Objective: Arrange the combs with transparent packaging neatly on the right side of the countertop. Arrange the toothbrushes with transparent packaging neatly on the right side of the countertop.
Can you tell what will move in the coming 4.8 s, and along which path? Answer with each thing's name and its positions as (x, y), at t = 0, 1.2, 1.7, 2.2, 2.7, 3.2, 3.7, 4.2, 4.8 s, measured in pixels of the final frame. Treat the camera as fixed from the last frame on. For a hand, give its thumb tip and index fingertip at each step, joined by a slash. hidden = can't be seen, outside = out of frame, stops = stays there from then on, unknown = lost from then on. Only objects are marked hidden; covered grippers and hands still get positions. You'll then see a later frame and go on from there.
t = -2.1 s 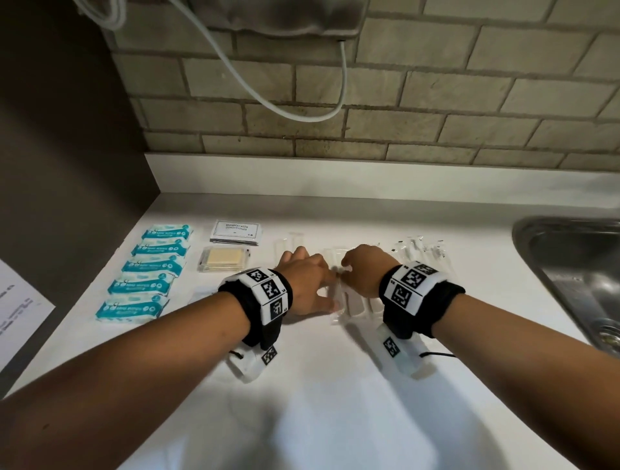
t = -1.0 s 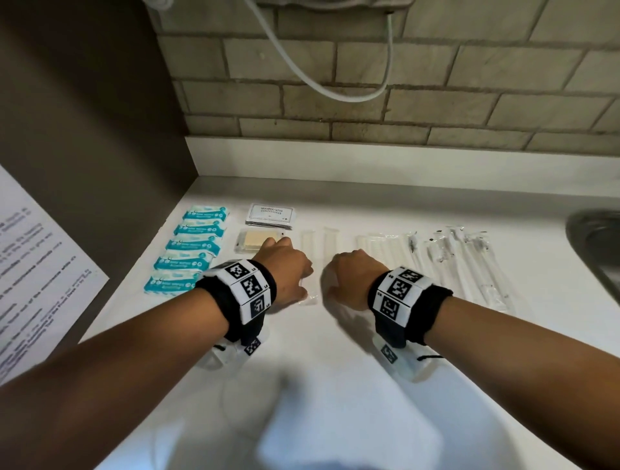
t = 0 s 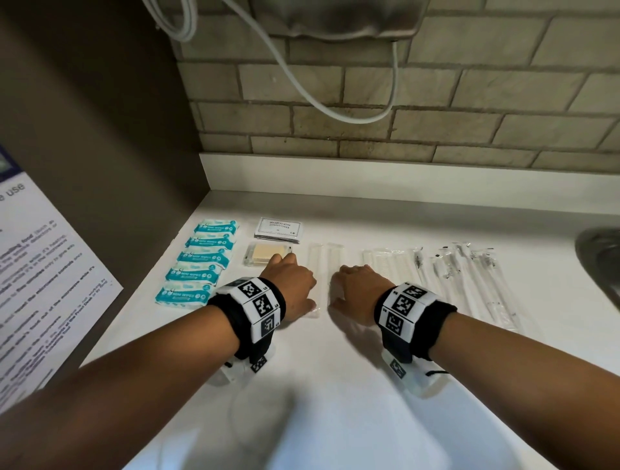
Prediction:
comb in clear wrapper: (333, 275) hidden (336, 256) (340, 265) stops
comb in clear wrapper: (369, 259) (369, 259) (365, 275) (360, 276) (358, 279) (358, 264) stops
comb in clear wrapper: (385, 265) (392, 285) (385, 272) (382, 273) (382, 277) (380, 278) (378, 275) (379, 274) (385, 262)
comb in clear wrapper: (404, 266) (404, 266) (404, 266) (404, 266) (404, 266) (403, 277) (397, 279) (395, 278) (396, 258)
toothbrush in clear wrapper: (422, 269) (422, 269) (422, 269) (422, 269) (422, 269) (422, 269) (422, 269) (422, 269) (432, 294)
left hand: (317, 300)/(302, 296) (365, 291)/(359, 288) (373, 304)/(362, 286) (368, 306)/(356, 288) (369, 304)/(355, 294) (391, 309)/(376, 295) (390, 310)/(379, 291) (390, 309)/(376, 296) (458, 317)/(448, 290)
right hand: (335, 296)/(339, 286) (393, 301)/(384, 276) (395, 306)/(393, 301) (388, 301)/(386, 295) (387, 304)/(381, 286) (412, 307)/(407, 293) (416, 317)/(410, 309) (414, 315)/(409, 307) (468, 329)/(449, 290)

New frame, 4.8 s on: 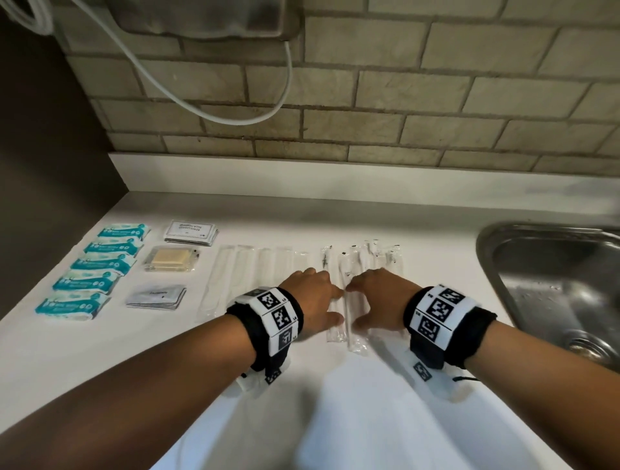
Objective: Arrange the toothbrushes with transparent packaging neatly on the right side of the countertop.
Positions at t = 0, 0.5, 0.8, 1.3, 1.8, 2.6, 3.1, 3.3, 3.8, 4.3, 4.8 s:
toothbrush in clear wrapper: (332, 293) (334, 292) (330, 298) (327, 298) (325, 295) (322, 297) (323, 261) stops
toothbrush in clear wrapper: (353, 298) (355, 296) (360, 299) (355, 300) (357, 299) (354, 301) (350, 301) (351, 300) (355, 299) (357, 282) (359, 263)
toothbrush in clear wrapper: (356, 262) (356, 262) (356, 262) (356, 262) (356, 262) (356, 262) (368, 288) (363, 293) (389, 264) stops
toothbrush in clear wrapper: (373, 255) (373, 255) (373, 255) (373, 255) (373, 255) (373, 255) (373, 255) (373, 255) (373, 255) (382, 285) (396, 286)
toothbrush in clear wrapper: (394, 261) (394, 261) (394, 261) (394, 261) (394, 261) (394, 261) (394, 261) (394, 261) (394, 261) (406, 289) (430, 296)
left hand: (345, 315)/(345, 288) (340, 297)/(337, 283) (337, 291)/(334, 283) (339, 329)/(338, 294) (341, 322)/(331, 298) (338, 323)/(327, 305) (361, 321)/(354, 285) (364, 328)/(349, 294) (369, 326)/(354, 293) (405, 285)/(396, 283) (421, 311)/(418, 301)
right hand: (352, 327)/(346, 288) (347, 317)/(355, 290) (351, 319)/(353, 292) (354, 325)/(352, 287) (360, 334)/(359, 297) (355, 337)/(360, 302) (373, 318)/(371, 277) (377, 327)/(377, 298) (381, 329)/(380, 295) (424, 296)/(417, 299) (448, 312)/(452, 304)

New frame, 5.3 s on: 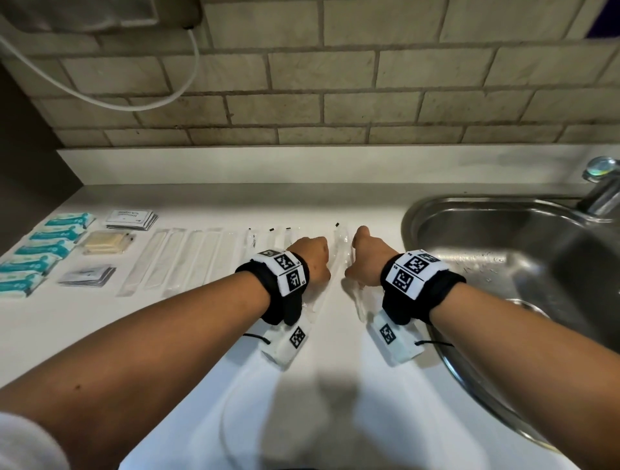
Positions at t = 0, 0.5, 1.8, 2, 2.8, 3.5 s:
toothbrush in clear wrapper: (270, 239) (270, 239) (270, 239) (270, 239) (269, 235) (268, 271)
toothbrush in clear wrapper: (288, 237) (288, 237) (287, 237) (287, 236) (286, 236) (279, 269)
toothbrush in clear wrapper: (329, 269) (314, 275) (312, 272) (312, 271) (293, 258) (293, 258)
toothbrush in clear wrapper: (353, 273) (346, 273) (339, 266) (340, 266) (338, 251) (332, 249)
left hand: (321, 271)/(324, 260) (321, 272)/(327, 271) (320, 296)/(324, 265) (322, 296)/(325, 266) (319, 285)/(320, 255) (270, 299)/(276, 258)
right hand: (354, 270)/(357, 246) (348, 295)/(342, 264) (345, 302)/(337, 265) (345, 301)/(337, 264) (333, 294)/(333, 271) (282, 301)/(288, 281)

